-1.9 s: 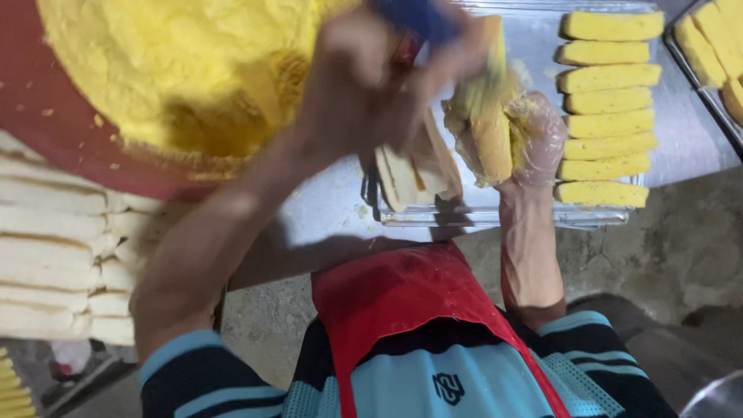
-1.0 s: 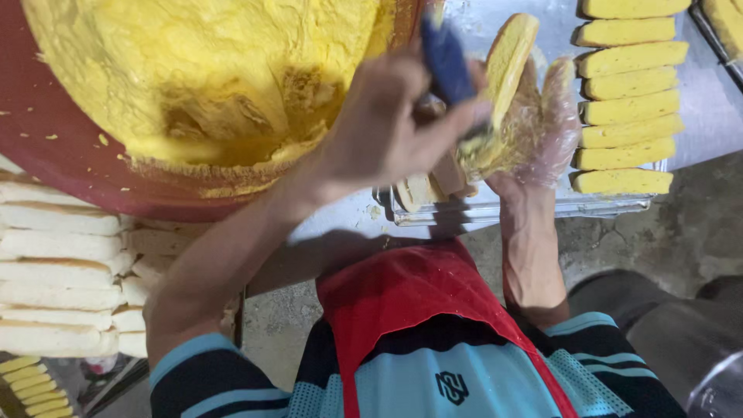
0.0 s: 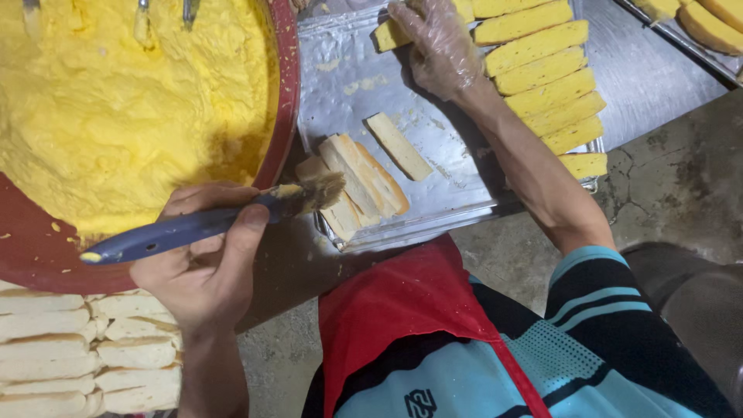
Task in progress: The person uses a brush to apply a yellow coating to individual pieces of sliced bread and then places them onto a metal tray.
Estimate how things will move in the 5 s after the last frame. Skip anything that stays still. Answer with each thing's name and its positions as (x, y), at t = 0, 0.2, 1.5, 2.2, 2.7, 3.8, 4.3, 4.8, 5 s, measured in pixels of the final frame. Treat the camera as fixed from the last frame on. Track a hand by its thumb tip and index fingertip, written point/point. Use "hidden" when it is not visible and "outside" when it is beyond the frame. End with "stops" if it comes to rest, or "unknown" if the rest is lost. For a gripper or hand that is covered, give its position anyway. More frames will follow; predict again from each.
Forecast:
blue-handled brush: (215, 221) (155, 258) (180, 168) (293, 123) (372, 169) (193, 182) (180, 186) (270, 80) (301, 191)
bread slice: (398, 146) (398, 146) (359, 135) (340, 92) (390, 55) (445, 96) (420, 89) (352, 107) (341, 106)
left hand: (258, 203)/(247, 199) (214, 229)/(193, 224) (235, 183)/(207, 155) (329, 145)/(330, 128) (393, 164)/(395, 148) (216, 193)/(207, 190) (214, 196)/(213, 178) (320, 129)/(319, 122) (302, 174)/(320, 175)
right hand: (420, 45)/(396, 8) (442, 42)/outside (414, 106)/(387, 93) (396, 64)/(359, 69) (425, 61)/(395, 56) (487, 59)/(455, 46) (488, 48)/(439, 43) (412, 72)/(377, 65) (393, 85)/(364, 78)

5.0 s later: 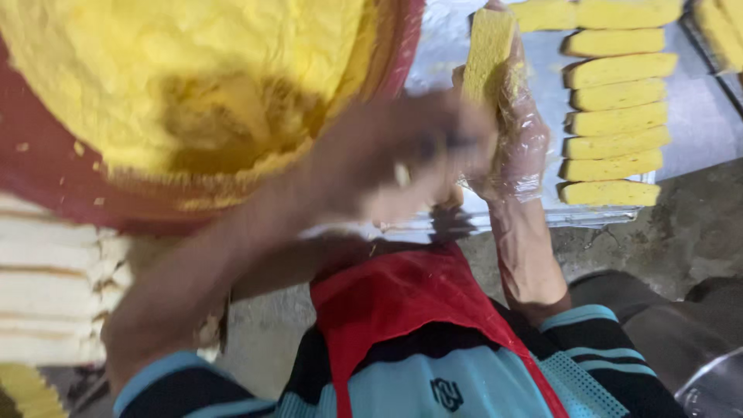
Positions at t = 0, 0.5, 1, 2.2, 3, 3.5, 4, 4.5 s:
blue-handled brush: (439, 145) (287, 64) (271, 100) outside (550, 231) (521, 190) (466, 154) (364, 162)
bread slice: (488, 72) (510, 116) (532, 85) (501, 87) (565, 76) (612, 118) (598, 110) (558, 67)
left hand: (451, 127)/(466, 135) (301, 86)/(294, 79) (263, 79)/(268, 74) outside (591, 180)/(622, 179) (541, 212)/(559, 182) (501, 165)/(509, 156) (393, 156)/(391, 147)
right hand: (527, 71)/(489, 55) (589, 97)/(530, 90) (605, 82)/(573, 51) (538, 59)/(489, 49) (642, 53)/(548, 35) (616, 88)/(573, 55) (565, 100)/(577, 47) (500, 95)/(519, 25)

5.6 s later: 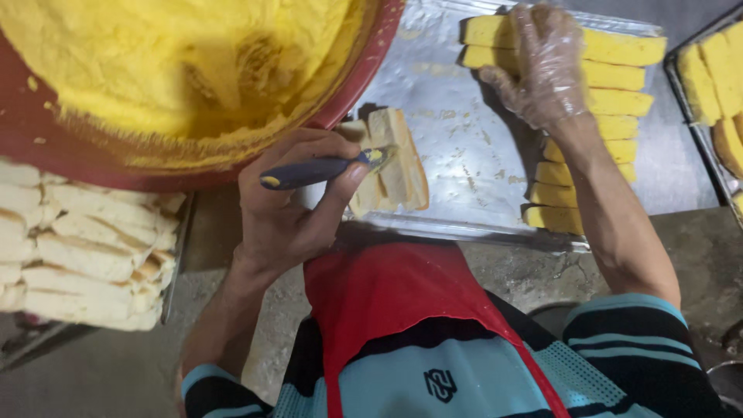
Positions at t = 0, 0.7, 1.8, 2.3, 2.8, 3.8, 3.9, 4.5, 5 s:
blue-handled brush: (325, 170) (98, 215) (118, 184) (187, 128) (216, 97) (383, 165) outside (372, 168) (250, 76)
bread slice: hidden (391, 144) (502, 112) (569, 130) (549, 103) (403, 47) (403, 79) (399, 59) (530, 110)
left hand: (357, 165)/(350, 151) (153, 187)/(135, 178) (162, 168)/(149, 161) (214, 147)/(210, 130) (208, 80)/(211, 79) (396, 143)/(401, 119) (358, 5)/outside (357, 115)/(378, 108) (261, 101)/(250, 100)
right hand: (479, 78)/(519, 1) (391, 173)/(393, 141) (489, 122)/(497, 106) (582, 109)/(561, 95) (594, 90)/(553, 75) (447, 24)/(412, 8) (445, 44)/(399, 37) (434, 26)/(397, 15) (514, 70)/(486, 73)

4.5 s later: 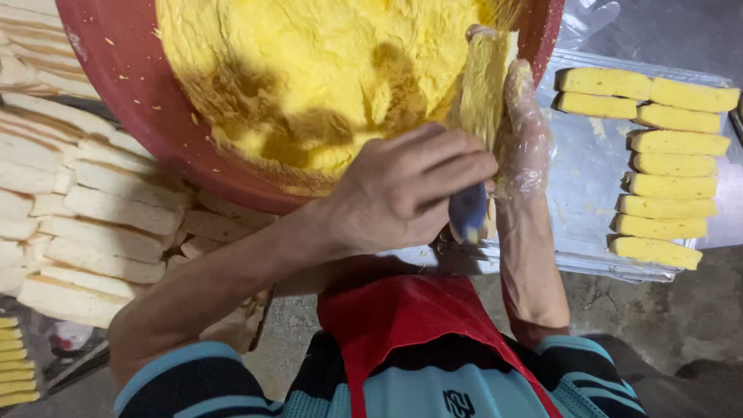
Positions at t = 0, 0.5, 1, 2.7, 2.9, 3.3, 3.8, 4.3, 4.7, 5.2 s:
blue-handled brush: (469, 195) (352, 96) (350, 117) hidden (388, 90) (353, 128) (393, 58) (505, 24) (475, 69) (477, 48)
bread slice: (485, 99) (585, 159) (584, 136) (462, 138) (551, 131) (614, 174) (538, 131) (531, 124) (528, 113) (496, 132)
left hand: (464, 146)/(486, 143) (356, 119)/(346, 117) (348, 107)/(347, 102) unknown
right hand: (527, 75)/(489, 61) (588, 123)/(557, 121) (653, 122)/(605, 87) (515, 101)/(483, 90) (615, 121)/(556, 105) (651, 159)/(626, 129) (588, 112)/(555, 63) (572, 81)/(524, 73) (567, 72)/(517, 45) (534, 91)/(495, 71)

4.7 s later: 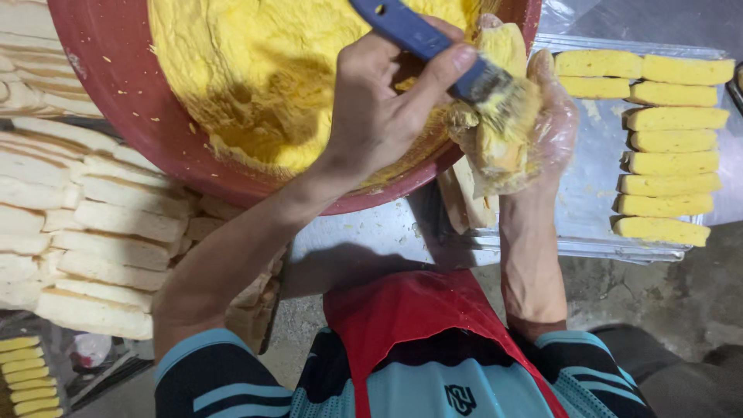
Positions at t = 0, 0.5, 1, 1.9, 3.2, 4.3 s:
blue-handled brush: (447, 56) (445, 34) (492, 33) (322, 40) (173, 126) (314, 81)
bread slice: (504, 99) (476, 117) (507, 106) (564, 116) (561, 109) (561, 109)
bread slice: (474, 192) (474, 192) (474, 192) (474, 192) (447, 148) (431, 145)
left hand: (461, 61)/(461, 48) (462, 69)/(451, 60) (496, 58)/(491, 45) (318, 38)/(308, 19) (172, 116)/(169, 113) (350, 100)/(343, 75)
right hand: (547, 57)/(496, 33) (513, 77)/(475, 59) (559, 73)/(500, 57) (567, 131)/(596, 77) (458, 162)/(469, 151) (529, 126)/(494, 101)

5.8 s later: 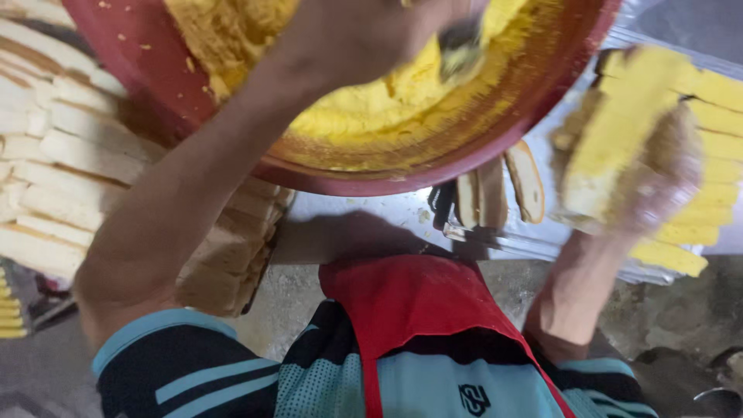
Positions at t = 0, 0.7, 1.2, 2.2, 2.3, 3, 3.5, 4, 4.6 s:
blue-handled brush: (461, 35) (485, 99) (546, 216) (485, 50) (440, 62) (454, 44) (652, 29) (630, 27) (622, 250)
bread slice: (621, 134) (619, 119) (606, 89) (604, 135) (636, 140) (603, 143) (572, 125) (581, 134) (676, 144)
left hand: (441, 25)/(444, 27) (521, 138)/(527, 115) (571, 198)/(595, 186) (450, 45)/(446, 44) (436, 94)/(415, 90) (499, 87)/(496, 61) (622, 92)/(647, 74) (610, 53)/(583, 47) (647, 226)/(667, 225)
right hand: (672, 116)/(619, 91) (672, 120)/(632, 88) (644, 92)/(609, 66) (680, 128)/(598, 87) (706, 135)/(634, 86) (661, 139)/(611, 111) (637, 113)/(580, 85) (608, 120)/(581, 86) (693, 148)/(662, 104)

